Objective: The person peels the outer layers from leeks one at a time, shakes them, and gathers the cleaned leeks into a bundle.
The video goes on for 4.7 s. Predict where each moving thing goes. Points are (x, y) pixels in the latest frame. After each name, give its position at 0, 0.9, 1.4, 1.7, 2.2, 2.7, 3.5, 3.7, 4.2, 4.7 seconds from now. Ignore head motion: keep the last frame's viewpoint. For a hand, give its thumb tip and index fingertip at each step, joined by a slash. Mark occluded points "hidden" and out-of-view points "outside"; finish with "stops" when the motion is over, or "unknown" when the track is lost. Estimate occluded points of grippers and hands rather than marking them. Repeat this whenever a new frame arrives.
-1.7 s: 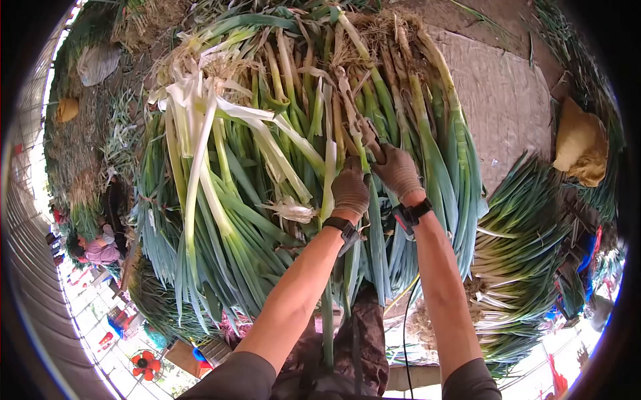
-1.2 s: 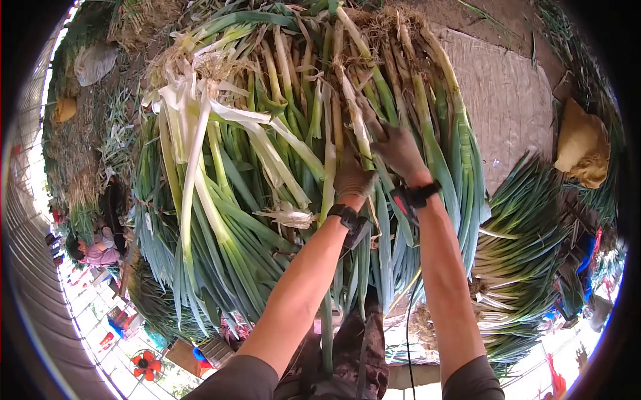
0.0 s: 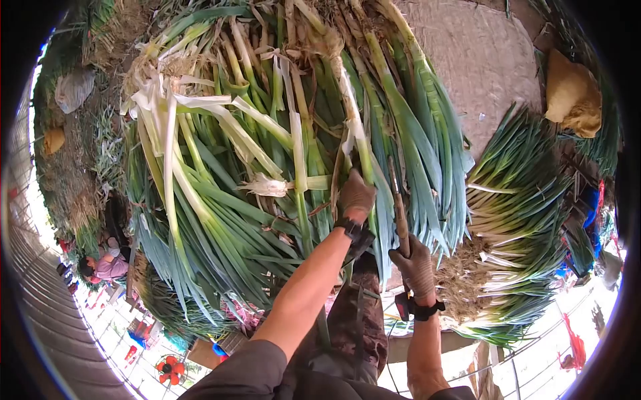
wooden-handled knife: (400, 215) (286, 206) (350, 230) (365, 224) (352, 234) (358, 278) (336, 212) (330, 194) (322, 164) (335, 189)
long white-stemmed leek: (366, 165) (141, 193) (164, 178) stops
leek with root tuft: hidden hidden (289, 138) (302, 133) (321, 164) (328, 191) (318, 196) (318, 192) (316, 189) (319, 184)
slender leek: (301, 185) (301, 185) (301, 185) (304, 179) (309, 170) (312, 195) (306, 193) (306, 191) (303, 187) (302, 187)
left hand: (373, 185)/(361, 177) (127, 208)/(138, 175) (220, 238)/(212, 212) (321, 161)/(315, 149) (338, 184)/(325, 183) (338, 217)/(331, 218) (332, 221)/(333, 210) (329, 224)/(330, 214) (328, 221)/(323, 218) (329, 215)/(319, 213)
right hand: (392, 254)/(398, 239) (293, 248)/(300, 215) (353, 267)/(359, 247) (362, 264)/(368, 248) (355, 268)/(361, 246) (365, 310)/(371, 290) (345, 239)/(352, 227) (337, 219)/(345, 211) (330, 190)/(338, 182) (339, 216)/(346, 203)

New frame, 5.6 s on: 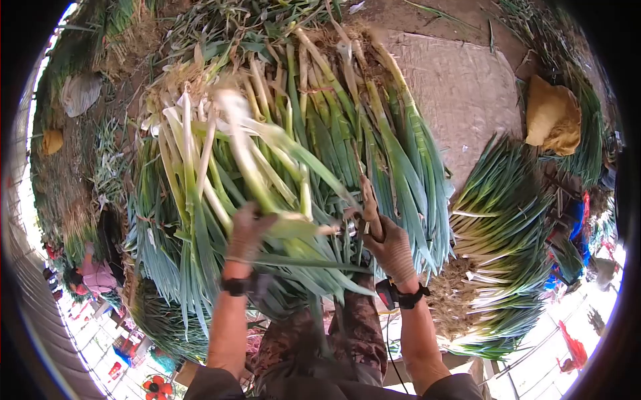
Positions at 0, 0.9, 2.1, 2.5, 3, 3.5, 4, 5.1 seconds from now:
wooden-handled knife: (369, 205) (408, 230) (362, 264) (367, 227) (364, 180) (360, 135) (374, 253) (365, 218)
leek with root tuft: (262, 195) (235, 139) stops
thick leek: (386, 135) (383, 143) (346, 208) (349, 205) (346, 202) (344, 205) (345, 221) (344, 211)
left hand: (277, 216)/(268, 211) (385, 159)/(381, 154) (359, 227)/(349, 220) (362, 228)/(350, 220) (366, 229)/(352, 220) (366, 228)/(349, 223) (359, 237)/(350, 223) (361, 238)/(343, 219)
right hand: (369, 237)/(373, 218) (402, 265)/(406, 251) (362, 288)/(370, 275) (368, 252)/(374, 243) (368, 207)/(374, 199) (359, 157)/(368, 153) (372, 280)/(380, 265) (364, 237)/(372, 227)

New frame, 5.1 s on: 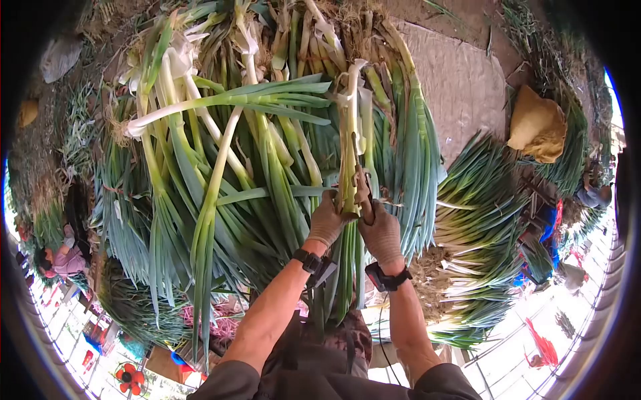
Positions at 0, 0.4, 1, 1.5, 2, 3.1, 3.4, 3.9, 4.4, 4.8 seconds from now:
wooden-handled knife: (364, 195) (364, 144) (385, 101) hidden hidden hidden hidden hidden hidden hidden
leek with root tuft: (225, 98) (225, 98) (225, 98) (225, 98) (204, 110) (221, 237) (247, 257) hidden hidden hidden
thick leek: (348, 185) (348, 183) (344, 189) (367, 158) (358, 191) (350, 270) (256, 296) hidden hidden hidden
bundle of peeled leeks: hidden hidden hidden hidden hidden hidden hidden (266, 360) (377, 370) (357, 294)
left hand: (357, 216)/(338, 195) (356, 218)/(338, 194) (356, 217)/(340, 200) (304, 163)/(300, 169) (203, 95)/(205, 96) (229, 265)/(239, 255) (235, 288)/(260, 270) (108, 147)/(156, 135) unknown
right hand: (363, 216)/(370, 205) (366, 168)/(373, 162) (375, 124)/(392, 116) (356, 147)/(356, 151) (347, 197)/(349, 199) (326, 305)/(345, 294) (257, 328)/(268, 313) (285, 383)/(308, 365) (347, 394)/(360, 392) (332, 329)/(350, 318)

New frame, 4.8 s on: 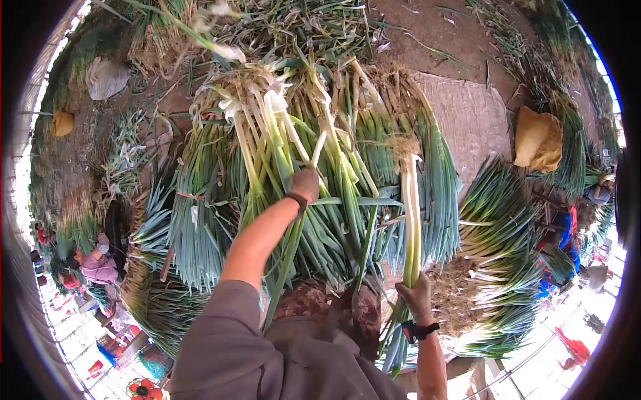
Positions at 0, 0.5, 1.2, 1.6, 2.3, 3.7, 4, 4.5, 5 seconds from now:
slender leek: (306, 190) (334, 181) (369, 157) hidden hidden hidden hidden hidden hidden
leek with loose white skin: (338, 160) hidden hidden hidden (364, 139) (396, 257) hidden hidden hidden
bundle of peeled leeks: (413, 255) (363, 172) (371, 183) (404, 236) (436, 243) (429, 284) (430, 336) (425, 304) (395, 317)
left hand: (314, 179)/(310, 171) (337, 177)/(337, 176) (359, 143)/(367, 145) (352, 123)/(351, 126) (375, 134)/(363, 132) (360, 188)/(358, 181) outside (402, 269)/(401, 265) (297, 133)/(283, 115)
right hand: (398, 284)/(409, 278) (355, 206)/(353, 198) (379, 220)/(378, 202) (404, 284)/(400, 267) (425, 280)/(445, 251) (415, 334)/(424, 302) (410, 373)/(423, 351) (408, 340)/(425, 316) (388, 348)/(411, 334)

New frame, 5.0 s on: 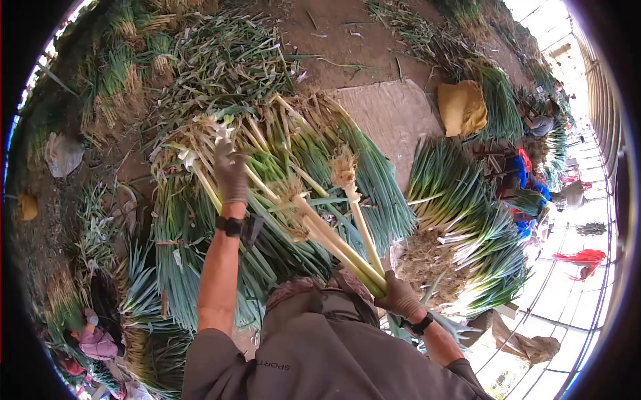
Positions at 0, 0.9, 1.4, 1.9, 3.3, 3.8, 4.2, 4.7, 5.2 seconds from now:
bundle of peeled leeks: (366, 270) (361, 281) (372, 256) (348, 243) (295, 198) (304, 222) (301, 208) (420, 183) (502, 258)
left hand: (246, 147)/(234, 140) (294, 220)/(294, 217) (236, 140)/(201, 102) (294, 279)/(310, 254) (277, 237)/(284, 238) (307, 241)/(315, 250) (298, 211)/(306, 220) (431, 195)/(429, 181) (453, 256)/(447, 254)
right hand: (373, 298)/(387, 281) (378, 302)/(387, 287) (387, 287)/(395, 270) (354, 230)/(352, 226) (316, 235)/(315, 236) (301, 252)/(298, 252) (306, 261)/(308, 253) (439, 248)/(446, 231) (477, 281)/(484, 287)

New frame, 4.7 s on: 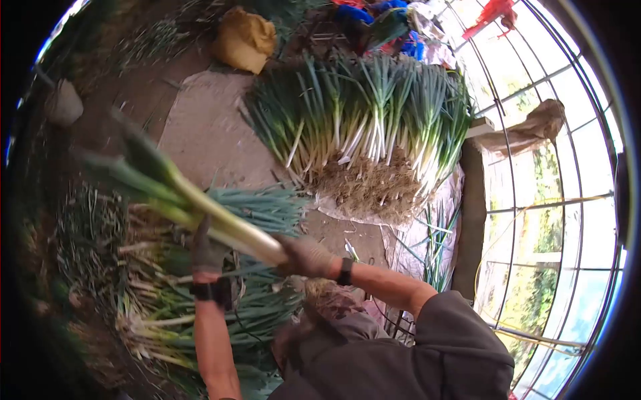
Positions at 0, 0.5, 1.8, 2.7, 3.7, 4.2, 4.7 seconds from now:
bundle of peeled leeks: (210, 218) (409, 118) hidden hidden hidden hidden hidden
bunch of partly peeled leeks: (190, 338) (190, 338) (183, 330) (182, 328) (168, 330) (191, 311) (265, 320)
left hand: (219, 228)/(208, 212) (327, 224)/(326, 220) (185, 362)/(185, 367) (177, 357)/(177, 359) (176, 376)/(169, 368) (154, 356)/(142, 368) (158, 373)/(159, 370)
right hand: (280, 269)/(272, 239) (408, 171)/(423, 165) (173, 344)/(169, 334) (159, 339)/(161, 333) (166, 376)/(153, 356) (197, 335)/(161, 334) (273, 357)/(232, 342)

